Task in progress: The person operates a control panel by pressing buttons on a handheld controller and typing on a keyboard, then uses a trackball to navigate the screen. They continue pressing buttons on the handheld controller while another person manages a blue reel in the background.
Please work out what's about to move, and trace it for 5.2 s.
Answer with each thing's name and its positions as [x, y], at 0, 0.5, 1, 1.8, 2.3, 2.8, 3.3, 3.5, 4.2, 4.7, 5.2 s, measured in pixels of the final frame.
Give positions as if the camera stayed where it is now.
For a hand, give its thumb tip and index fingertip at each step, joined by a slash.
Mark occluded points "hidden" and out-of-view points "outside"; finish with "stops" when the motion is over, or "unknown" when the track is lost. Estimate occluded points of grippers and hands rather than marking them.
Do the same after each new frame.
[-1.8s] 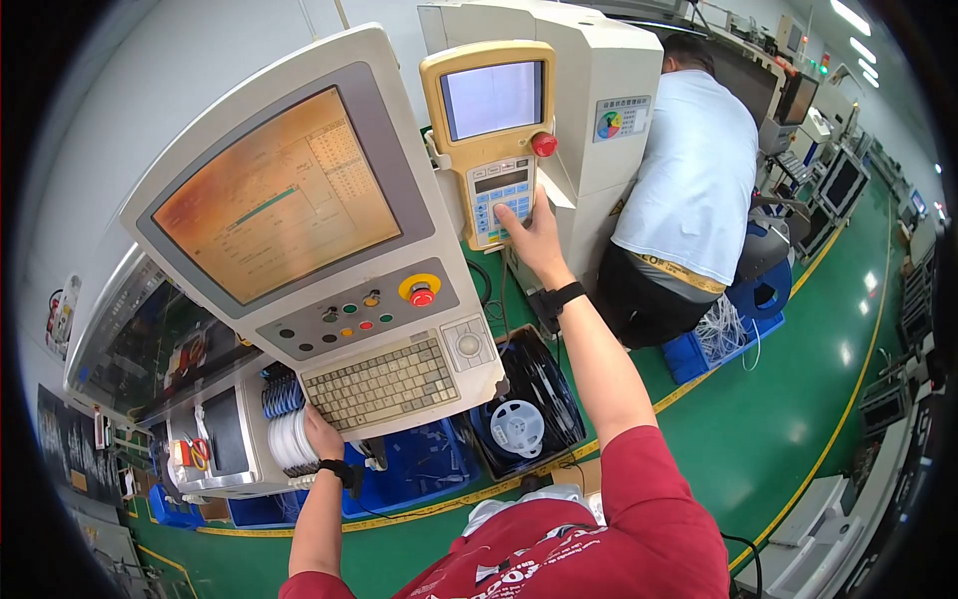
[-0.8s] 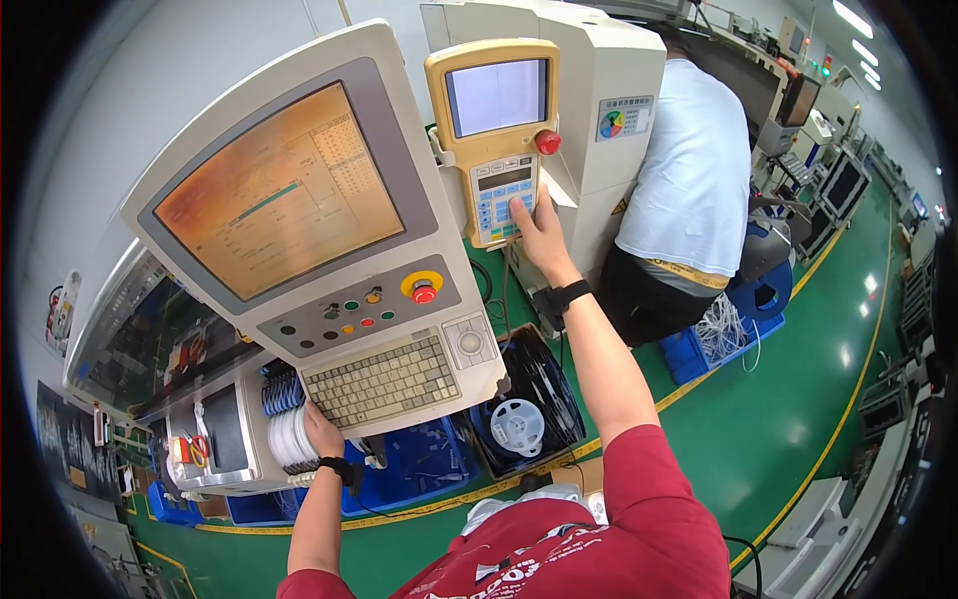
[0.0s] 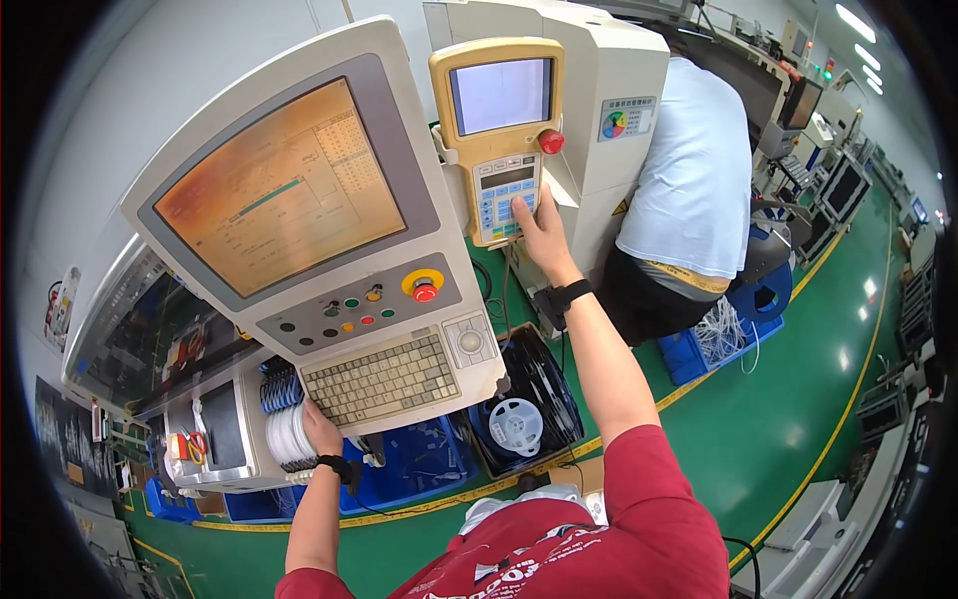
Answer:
right hand: [516, 199]/[518, 186] [515, 199]/[519, 187] [524, 230]/[526, 189] [524, 231]/[523, 193] [525, 230]/[523, 188] [525, 230]/[525, 193] [515, 266]/[538, 237] [462, 327]/[486, 293] [458, 331]/[494, 297] [462, 331]/[499, 295] [466, 327]/[500, 294]

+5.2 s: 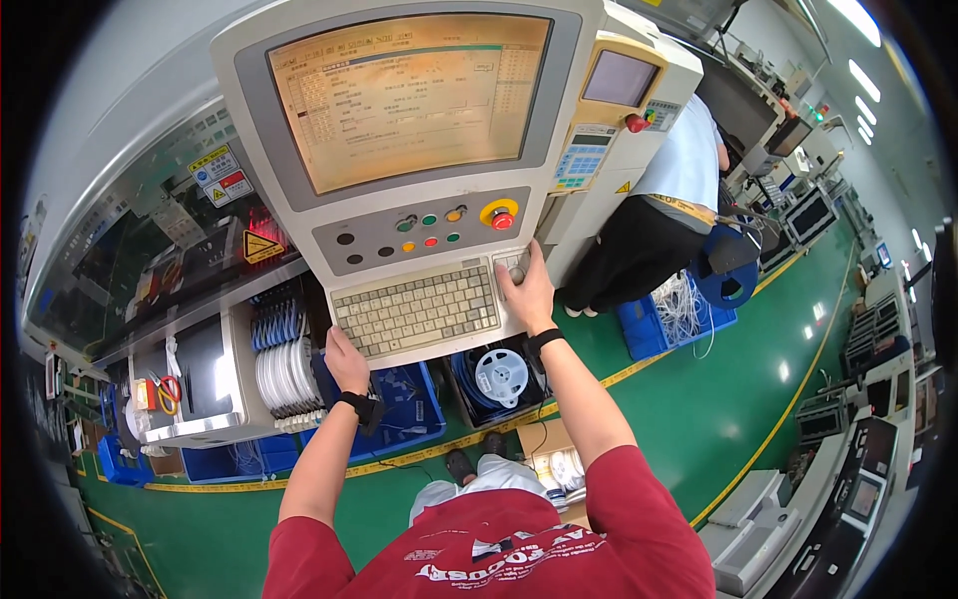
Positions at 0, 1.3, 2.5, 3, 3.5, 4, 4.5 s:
left hand: [336, 327]/[343, 331] [335, 329]/[342, 331] [317, 342]/[327, 340] [320, 338]/[329, 333] stops

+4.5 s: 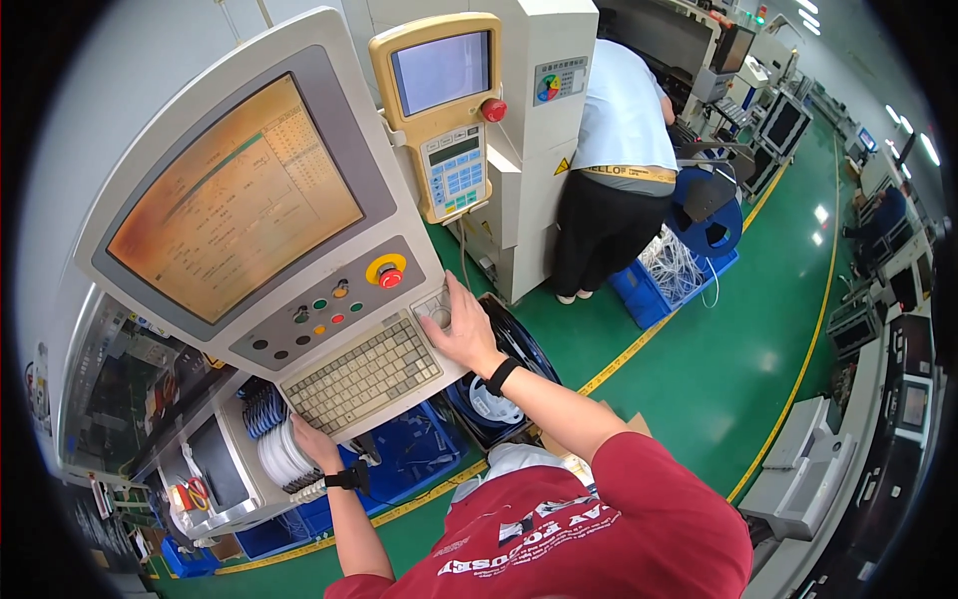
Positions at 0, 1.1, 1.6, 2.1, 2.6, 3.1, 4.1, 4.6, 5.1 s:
right hand: [427, 319]/[454, 272] [425, 319]/[453, 271] [478, 210]/[503, 183] [460, 128]/[458, 117] [453, 134]/[458, 121] [462, 130]/[465, 114] [469, 165]/[473, 150] [454, 174]/[466, 151] [450, 175]/[466, 151]

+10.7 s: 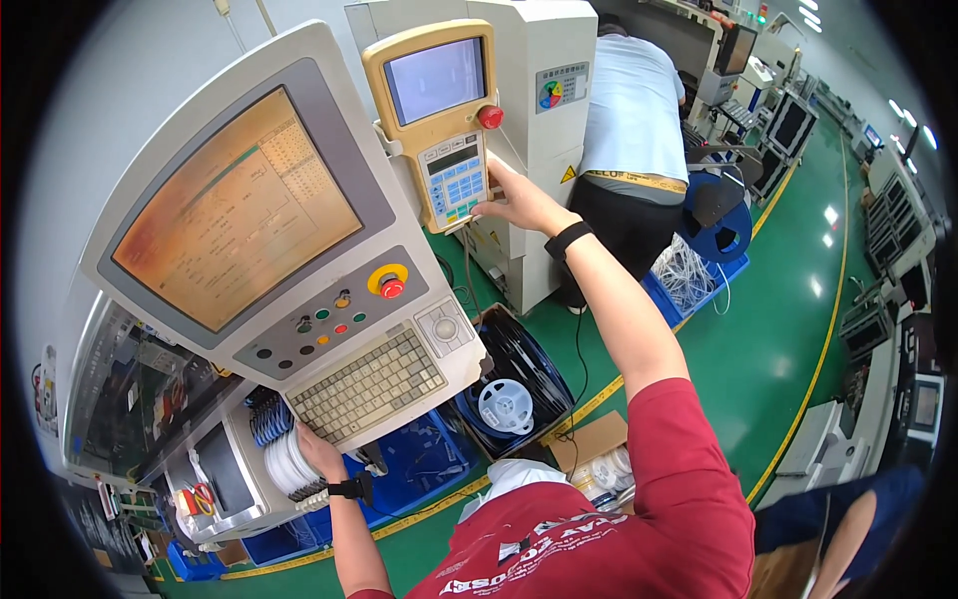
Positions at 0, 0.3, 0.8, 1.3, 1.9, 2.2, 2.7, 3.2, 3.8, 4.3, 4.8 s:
right hand: [476, 209]/[474, 175] [477, 210]/[476, 177] [465, 261]/[479, 238] [434, 324]/[458, 280] [432, 327]/[458, 281] [431, 328]/[459, 281] [431, 329]/[459, 280] [432, 327]/[458, 280] [466, 143]/[468, 134] [462, 140]/[461, 133] [478, 185]/[469, 172]

